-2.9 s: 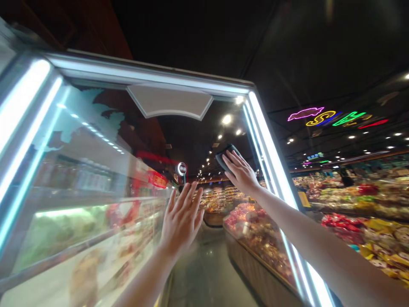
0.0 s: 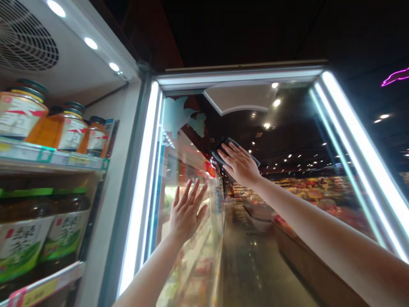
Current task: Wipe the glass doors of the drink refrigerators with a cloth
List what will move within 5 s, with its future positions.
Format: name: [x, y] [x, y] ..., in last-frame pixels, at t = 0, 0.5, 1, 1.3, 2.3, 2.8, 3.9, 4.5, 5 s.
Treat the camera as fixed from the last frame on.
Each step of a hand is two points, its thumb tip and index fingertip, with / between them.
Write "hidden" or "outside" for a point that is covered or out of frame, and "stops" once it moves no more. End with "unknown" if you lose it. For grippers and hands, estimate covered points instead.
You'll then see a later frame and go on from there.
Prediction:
dark cleaning cloth: [229, 154] [219, 153] [209, 156] [222, 140] [190, 142] [175, 146] [159, 184] [194, 154] [210, 167]
left hand: [203, 204]/[207, 185] [202, 207]/[205, 188] [203, 208]/[205, 189] [202, 209]/[204, 190] [191, 237]/[183, 202] [192, 240]/[182, 203] [165, 245]/[149, 215] [175, 234]/[155, 206] [187, 230]/[168, 201]
right hand: [227, 162]/[220, 149] [220, 163]/[212, 149] [209, 167]/[202, 154] [213, 150]/[212, 138] [186, 154]/[183, 144] [170, 159]/[166, 148] [157, 193]/[144, 187] [185, 166]/[181, 152] [201, 178]/[198, 162]

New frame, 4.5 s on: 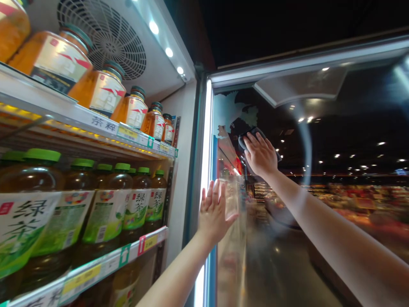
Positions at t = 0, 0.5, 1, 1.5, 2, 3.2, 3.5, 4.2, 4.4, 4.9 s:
dark cleaning cloth: [252, 142] [269, 154] [284, 156] [303, 159] [324, 157] [358, 139] [357, 156] outside outside outside
left hand: [235, 212]/[224, 184] [249, 209]/[236, 181] [258, 199]/[246, 172] [273, 196]/[262, 171] [292, 191]/[283, 168] [325, 191]/[328, 164] [343, 193]/[344, 167] [376, 189]/[376, 165] [389, 191]/[392, 166] outside
right hand: [243, 153]/[239, 140] [259, 165]/[256, 150] [273, 166]/[270, 150] [291, 169]/[290, 151] [312, 167]/[309, 149] [351, 156]/[344, 137] [357, 168]/[348, 149] [407, 152]/[406, 132] [408, 166]/[397, 147] outside

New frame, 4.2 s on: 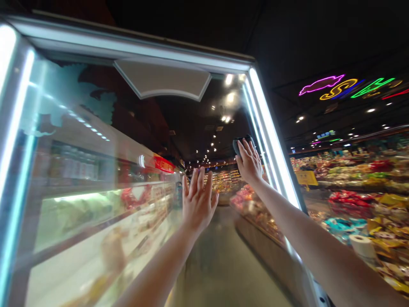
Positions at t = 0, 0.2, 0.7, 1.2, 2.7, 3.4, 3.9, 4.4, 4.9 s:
dark cleaning cloth: [243, 148] [237, 161] [261, 147] [262, 148] [248, 173] [246, 173] [237, 175] [222, 184] [198, 192]
left hand: [215, 192]/[212, 171] [222, 192]/[221, 171] [235, 189]/[235, 169] [236, 190]/[235, 169] [222, 201]/[220, 179] [202, 215]/[200, 189] [189, 223]/[186, 196] [159, 236]/[155, 209] [132, 247]/[123, 218]
right hand: [235, 157]/[234, 141] [235, 168]/[230, 153] [258, 156]/[255, 141] [262, 158]/[258, 144] [244, 180]/[241, 165] [240, 182]/[235, 168] [232, 186]/[226, 173] [217, 193]/[212, 181] [193, 206]/[186, 189]

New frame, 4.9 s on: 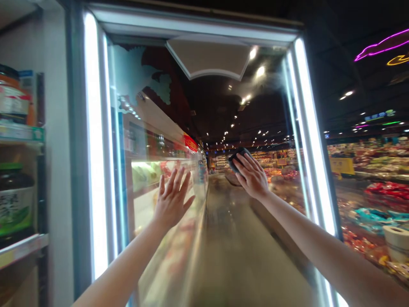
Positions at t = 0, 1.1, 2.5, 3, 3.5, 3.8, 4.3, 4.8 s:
dark cleaning cloth: [240, 161] [218, 156] [188, 163] [157, 162] [130, 167] [123, 178] [98, 166] [101, 221]
left hand: [194, 194]/[190, 172] [184, 199]/[181, 176] [197, 180]/[196, 160] [174, 176]/[168, 158] [151, 177]/[143, 160] [128, 189]/[135, 172] [114, 180]/[116, 162] [113, 237]/[118, 213]
right hand: [235, 172]/[230, 158] [213, 169]/[207, 155] [215, 178]/[211, 163] [216, 179]/[212, 164] [216, 181]/[212, 166] [214, 182]/[211, 165] stops

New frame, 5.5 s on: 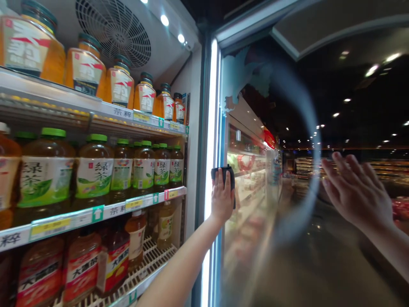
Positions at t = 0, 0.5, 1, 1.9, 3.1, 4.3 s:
dark cleaning cloth: [224, 181] [224, 171] [230, 167] [275, 206] [287, 163] outside
left hand: [232, 188]/[229, 170] [235, 183]/[234, 166] [240, 181]/[240, 166] [279, 219]/[289, 206] [301, 185]/[306, 164] outside
right hand: [324, 182]/[324, 159] [324, 180]/[324, 159] [325, 180]/[325, 158] [326, 177]/[328, 156] [394, 206]/[370, 184] outside

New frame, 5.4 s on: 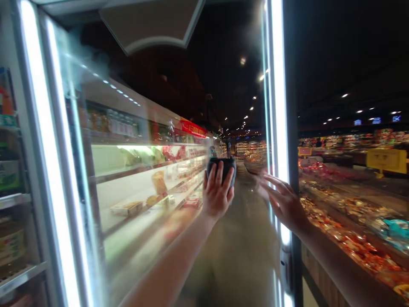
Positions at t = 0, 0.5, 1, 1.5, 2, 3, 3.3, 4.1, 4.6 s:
dark cleaning cloth: [221, 171] [246, 172] [263, 165] [264, 182] [262, 187] [230, 203] [188, 194] [194, 200] [176, 204]
left hand: [228, 187]/[230, 170] [252, 188]/[258, 170] [271, 184]/[278, 165] [275, 199]/[279, 182] [270, 200]/[274, 183] [234, 216]/[239, 200] [206, 205]/[202, 188] [198, 216]/[202, 199] [178, 223]/[183, 208]
right hand: [270, 194]/[258, 181] [280, 193]/[272, 179] [306, 181]/[297, 167] [306, 184]/[295, 169] [292, 189]/[281, 175] [259, 203]/[250, 187] [252, 204]/[246, 188] [226, 207]/[218, 192] [212, 209]/[204, 195]

